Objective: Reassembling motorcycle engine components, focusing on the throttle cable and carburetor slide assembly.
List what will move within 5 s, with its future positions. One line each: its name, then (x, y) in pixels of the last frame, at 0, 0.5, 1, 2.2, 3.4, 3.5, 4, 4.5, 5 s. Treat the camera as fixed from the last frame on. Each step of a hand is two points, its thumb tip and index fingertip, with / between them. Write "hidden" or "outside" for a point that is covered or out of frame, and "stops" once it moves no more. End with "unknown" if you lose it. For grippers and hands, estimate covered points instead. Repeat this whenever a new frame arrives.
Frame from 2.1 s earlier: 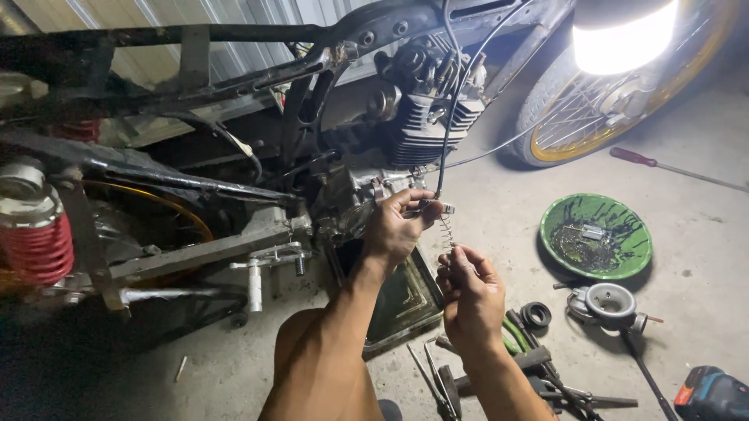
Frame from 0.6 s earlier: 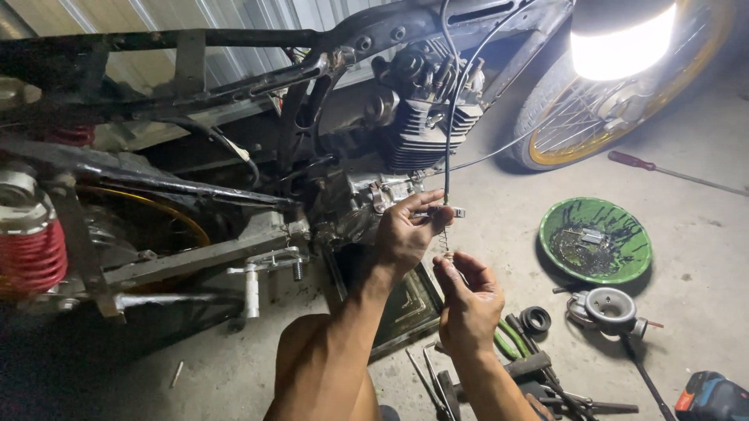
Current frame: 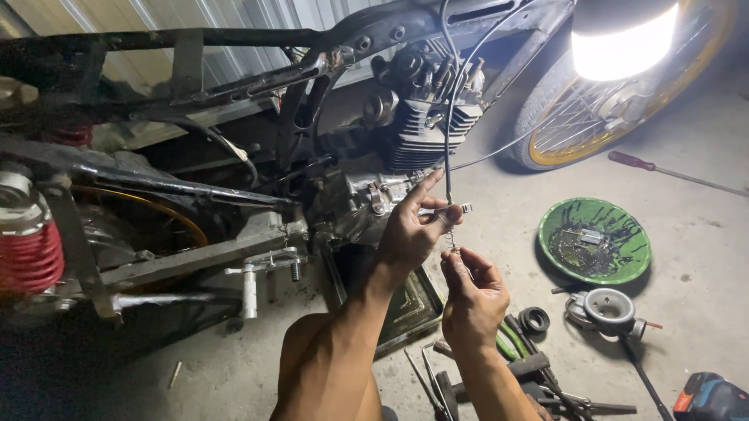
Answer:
black throttle cable with carburetor cap: (447, 164) (446, 161) (449, 161) (451, 160) (457, 162) (459, 162) (453, 161) (472, 163) (466, 160)
left hand: (460, 213)/(442, 174) (461, 208)/(461, 186) (465, 213)/(466, 198) (468, 215)/(469, 203) (471, 216)/(474, 208) (472, 216)/(475, 209) (468, 224)/(467, 209) (492, 271)/(501, 241) (483, 244)/(491, 233)
right hand: (456, 265)/(464, 252) (458, 260)/(466, 247) (461, 261)/(466, 246) (454, 260)/(459, 248) (460, 246)/(475, 242) (456, 247)/(470, 243) (464, 245)/(475, 241) (481, 250)/(480, 246) (497, 238)/(502, 226)

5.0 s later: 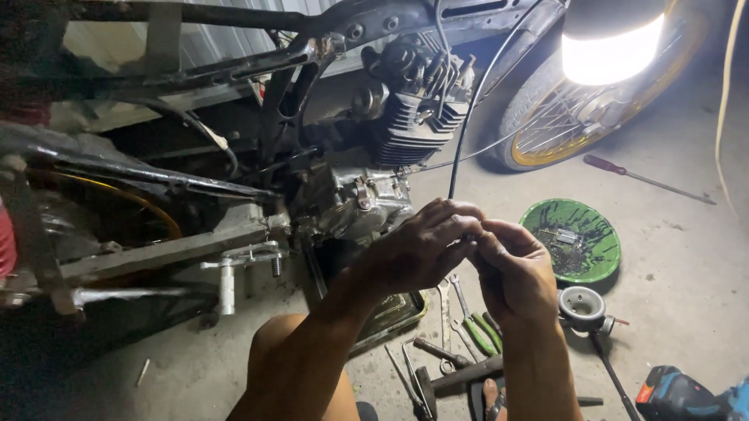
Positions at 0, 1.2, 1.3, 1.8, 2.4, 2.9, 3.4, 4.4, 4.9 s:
black throttle cable with carburetor cap: (456, 161) (451, 162) (454, 165) (452, 163) (451, 154) (444, 157) (462, 161) (535, 126) (459, 157)
left hand: (472, 246)/(480, 235) (474, 236)/(477, 236) (472, 236)/(474, 237) (478, 240)/(471, 237) (483, 227)/(480, 225) (477, 232)/(476, 225) (490, 244)/(486, 232) (585, 240)/(576, 243) (471, 238)/(461, 237)
right hand: (484, 240)/(489, 228) (498, 227)/(510, 221) (500, 227)/(511, 222) (502, 226)/(515, 222) (534, 216)/(514, 204) (496, 222)/(481, 232) (508, 254)/(497, 265) (634, 274)/(630, 275) (532, 241)/(519, 244)

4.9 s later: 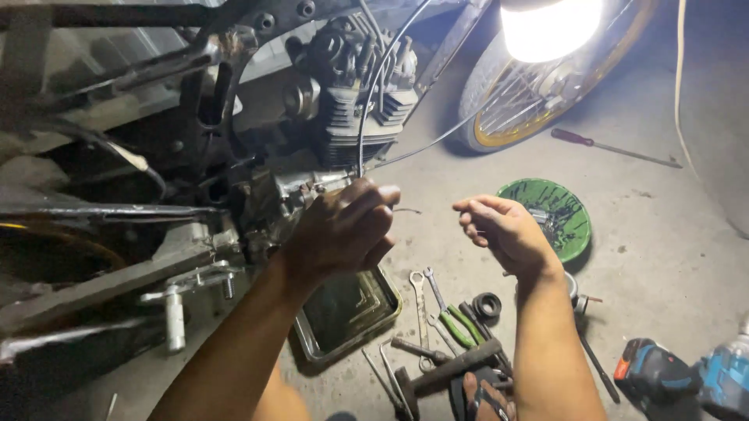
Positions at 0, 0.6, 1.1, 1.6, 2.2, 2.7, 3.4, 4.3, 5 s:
black throttle cable with carburetor cap: (360, 136) (307, 128) (312, 139) (340, 108) (366, 134) (326, 109) (346, 147) (353, 159) (364, 159)
metal carburetor slide with needle: (540, 216) (534, 203) (541, 196) (553, 174) hidden hidden (444, 246) (441, 243) (448, 241)
left hand: (390, 223)/(381, 223) (335, 244)/(340, 233) (344, 254)/(347, 227) (377, 204)/(361, 216) (452, 225)/(429, 230) (397, 182)/(388, 191) (397, 245)/(387, 243) (401, 262)/(386, 256) (413, 259)/(395, 260)
right hand: (478, 207)/(467, 211) (529, 201)/(550, 209) (531, 195)/(542, 194) (560, 177)/(565, 167) (451, 217)/(427, 217) (372, 271)/(328, 241) (438, 266)/(452, 226) (438, 267)/(455, 220) (443, 268)/(461, 229)

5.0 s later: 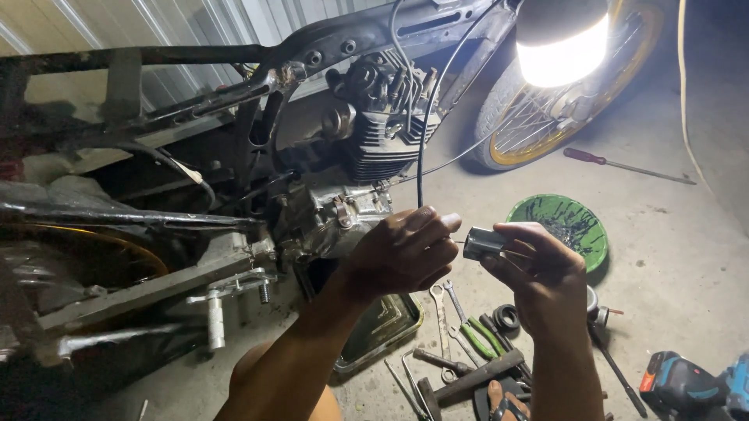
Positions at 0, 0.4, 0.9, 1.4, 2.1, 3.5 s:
black throttle cable with carburetor cap: (420, 166) (417, 165) (417, 167) (417, 169) (416, 170) (393, 136)
metal carburetor slide with needle: (485, 244) (484, 246) (480, 248) (475, 249) (480, 248) (436, 242)
left hand: (457, 254)/(440, 254) (455, 255)/(439, 253) (454, 249)/(437, 254) (453, 252)/(443, 255) (452, 253)/(441, 251) (397, 209)/(400, 213)
right hand: (479, 269)/(498, 234) (479, 269)/(498, 234) (473, 263)/(493, 233) (469, 260)/(488, 231) (492, 251)/(498, 228) (439, 260)/(451, 248)

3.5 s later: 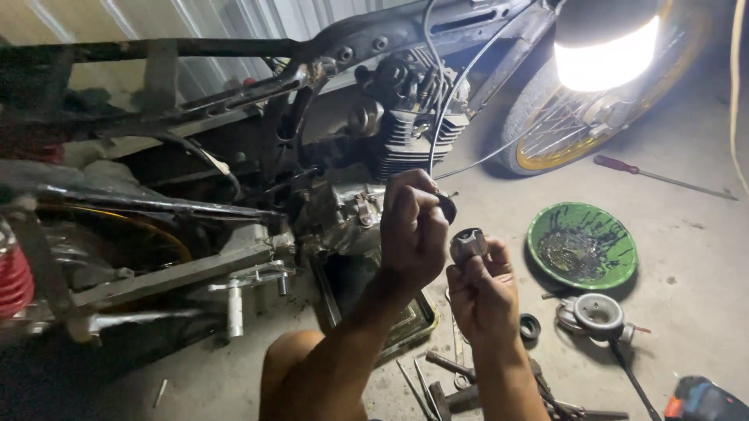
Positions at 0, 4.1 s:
right hand: (470, 264)/(483, 252) (423, 379)/(427, 358)

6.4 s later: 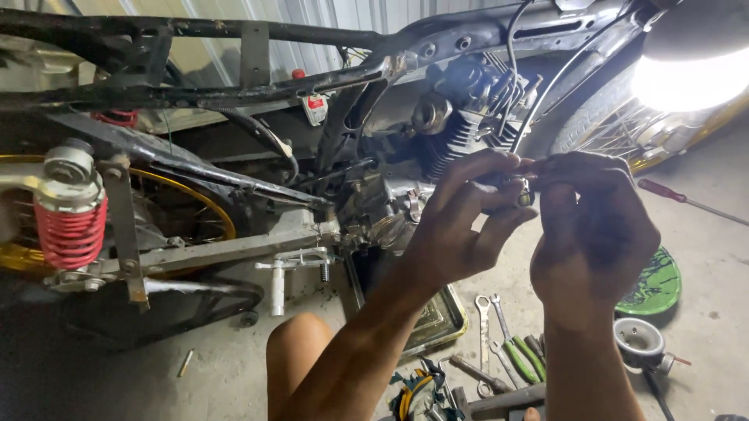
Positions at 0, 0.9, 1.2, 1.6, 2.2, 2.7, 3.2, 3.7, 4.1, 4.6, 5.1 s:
black throttle cable with carburetor cap: (535, 108) (530, 126) (519, 121) (503, 135) (489, 144) (475, 150) (516, 135) (519, 129) (508, 131) (487, 119) (484, 125)
left hand: (530, 211)/(513, 197) (493, 224)/(493, 187) (472, 217)/(468, 180) (466, 217)/(456, 187) (456, 210)/(452, 201) (425, 207)/(421, 203) (433, 211)/(431, 216) (447, 201)/(443, 208) (447, 198)/(440, 202) (430, 194)/(426, 198) (433, 190)/(425, 192)
right hand: (549, 193)/(549, 182) (501, 212)/(496, 193) (481, 210)/(473, 193) (468, 188)/(462, 193) (462, 191)/(456, 195) (434, 224)/(450, 197) (437, 232)/(448, 210) (459, 220)/(464, 215) (465, 205)/(455, 204) (453, 192)/(441, 198) (448, 185)/(436, 194)

